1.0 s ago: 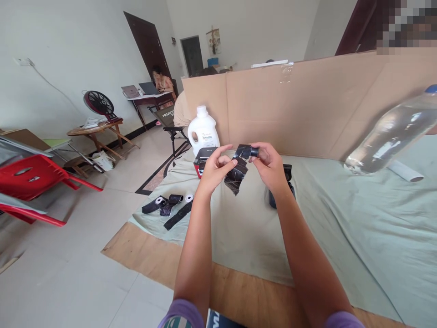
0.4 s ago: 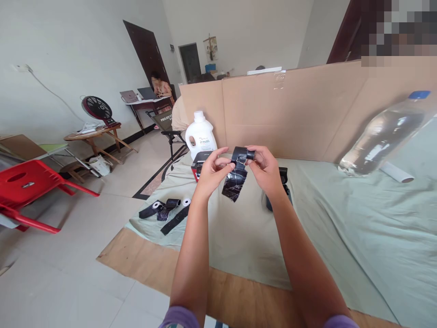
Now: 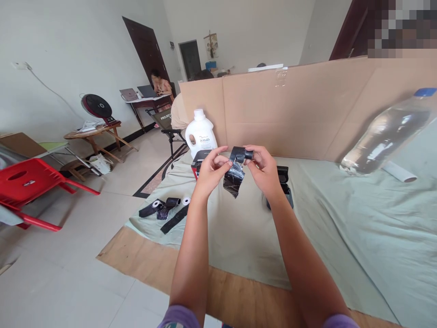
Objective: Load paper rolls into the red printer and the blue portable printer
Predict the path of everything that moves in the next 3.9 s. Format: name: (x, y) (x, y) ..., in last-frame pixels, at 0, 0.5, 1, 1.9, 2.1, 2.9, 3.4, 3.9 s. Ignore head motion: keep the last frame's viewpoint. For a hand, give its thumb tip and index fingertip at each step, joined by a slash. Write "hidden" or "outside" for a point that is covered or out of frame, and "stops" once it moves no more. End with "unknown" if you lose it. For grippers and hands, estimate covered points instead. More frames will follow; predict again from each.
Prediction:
black paper roll: (239, 156) (237, 156) (236, 157) (235, 157) (234, 158) (211, 176) (209, 180) (210, 182)
left hand: (235, 163)/(229, 148) (236, 165)/(230, 149) (235, 165)/(230, 149) (235, 166)/(229, 150) (236, 165)/(229, 150) (210, 177)/(208, 170) (209, 184)/(203, 174) (209, 184)/(208, 179)
right hand: (247, 160)/(246, 151) (245, 160)/(243, 150) (243, 160)/(242, 150) (241, 161)/(241, 151) (240, 161)/(240, 151) (213, 178)/(212, 172) (213, 180)/(213, 174) (212, 180)/(213, 178)

